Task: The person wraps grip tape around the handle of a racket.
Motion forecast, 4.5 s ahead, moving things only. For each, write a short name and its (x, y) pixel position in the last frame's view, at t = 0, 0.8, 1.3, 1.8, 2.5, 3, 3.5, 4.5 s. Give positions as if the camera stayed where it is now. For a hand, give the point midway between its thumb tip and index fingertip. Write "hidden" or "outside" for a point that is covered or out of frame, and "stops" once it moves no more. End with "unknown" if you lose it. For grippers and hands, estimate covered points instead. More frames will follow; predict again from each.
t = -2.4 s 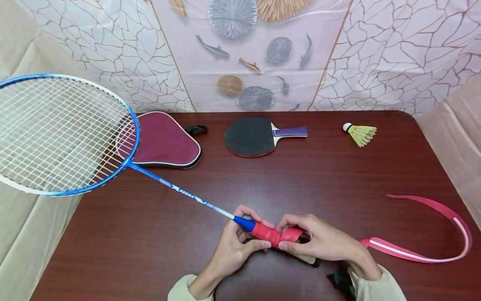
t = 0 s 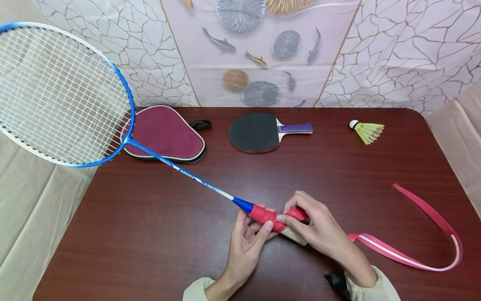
blue and white badminton racket: (153, 154) (161, 157) (159, 162) (165, 168) (165, 163) (157, 164) (154, 168) (150, 176)
red grip tape: (296, 215) (296, 218) (295, 222) (299, 218) (297, 226) (295, 229) (295, 227) (300, 223)
left hand: (270, 214) (274, 218) (279, 224) (279, 223) (281, 227) (277, 218) (276, 222) (274, 221)
right hand: (287, 217) (284, 221) (284, 224) (289, 224) (286, 231) (284, 236) (284, 235) (288, 232)

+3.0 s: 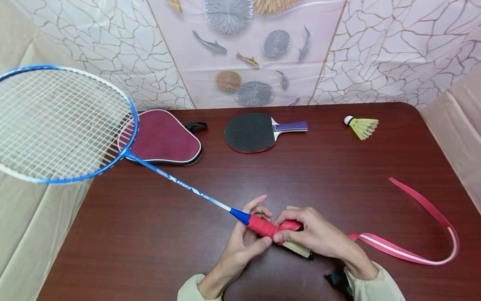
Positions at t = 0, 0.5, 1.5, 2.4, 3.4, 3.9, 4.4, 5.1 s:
blue and white badminton racket: (152, 167) (149, 171) (146, 179) (145, 179) (144, 177) (144, 180) (141, 192) (147, 185)
red grip tape: (291, 226) (291, 224) (296, 220) (303, 213) (296, 223) (294, 216) (291, 218) (296, 217)
right hand: (280, 234) (280, 233) (284, 229) (290, 220) (283, 226) (285, 219) (285, 221) (287, 224)

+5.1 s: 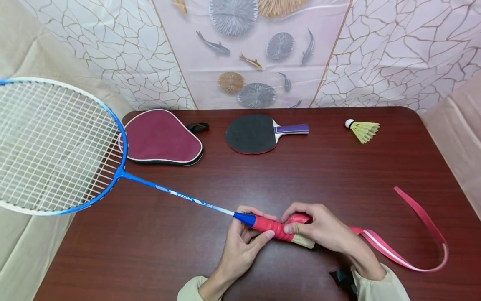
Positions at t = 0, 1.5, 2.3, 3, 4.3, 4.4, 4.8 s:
blue and white badminton racket: (149, 184) (150, 181) (164, 160) (153, 172) (149, 166) stops

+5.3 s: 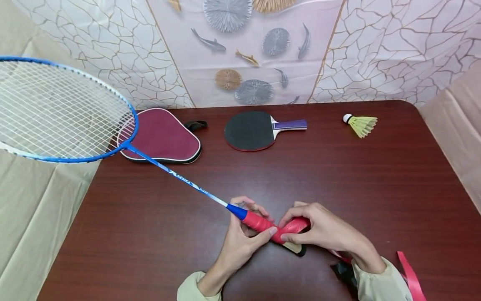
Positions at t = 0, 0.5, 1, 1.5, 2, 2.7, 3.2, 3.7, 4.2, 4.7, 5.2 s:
blue and white badminton racket: (152, 161) (154, 157) (147, 159) (139, 167) (151, 165) (153, 165) (153, 163) (160, 155) (159, 145) (149, 162) (146, 162)

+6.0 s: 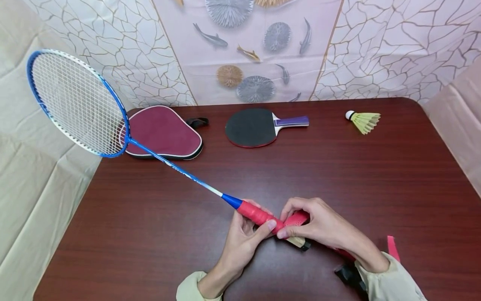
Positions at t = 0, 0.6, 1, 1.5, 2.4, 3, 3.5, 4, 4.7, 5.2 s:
red grip tape: (296, 219) (299, 221) (299, 223) (299, 223) (301, 223) (301, 224) (301, 223) (303, 222) (303, 226) (306, 220)
right hand: (286, 227) (287, 228) (288, 231) (289, 234) (289, 234) (292, 236) (290, 233) (292, 229) (292, 238) (295, 231)

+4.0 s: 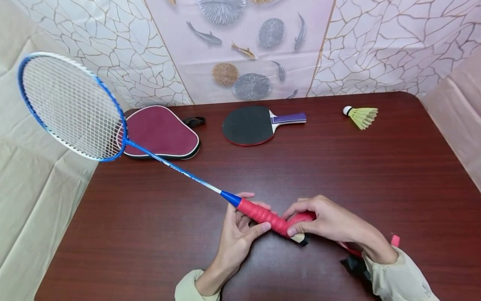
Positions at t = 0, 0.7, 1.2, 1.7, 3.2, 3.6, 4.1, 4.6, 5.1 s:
blue and white badminton racket: (149, 154) (153, 150) (145, 156) (147, 149) (143, 155) (150, 141) (148, 151) (142, 158) (139, 158)
red grip tape: (301, 219) (300, 224) (303, 217) (300, 223) (303, 224) (305, 226) (305, 225) (310, 214) (308, 220)
left hand: (265, 208) (269, 213) (267, 211) (268, 214) (271, 217) (273, 215) (273, 215) (268, 212) (266, 210)
right hand: (289, 227) (290, 235) (292, 228) (291, 234) (295, 237) (298, 238) (298, 235) (300, 226) (298, 233)

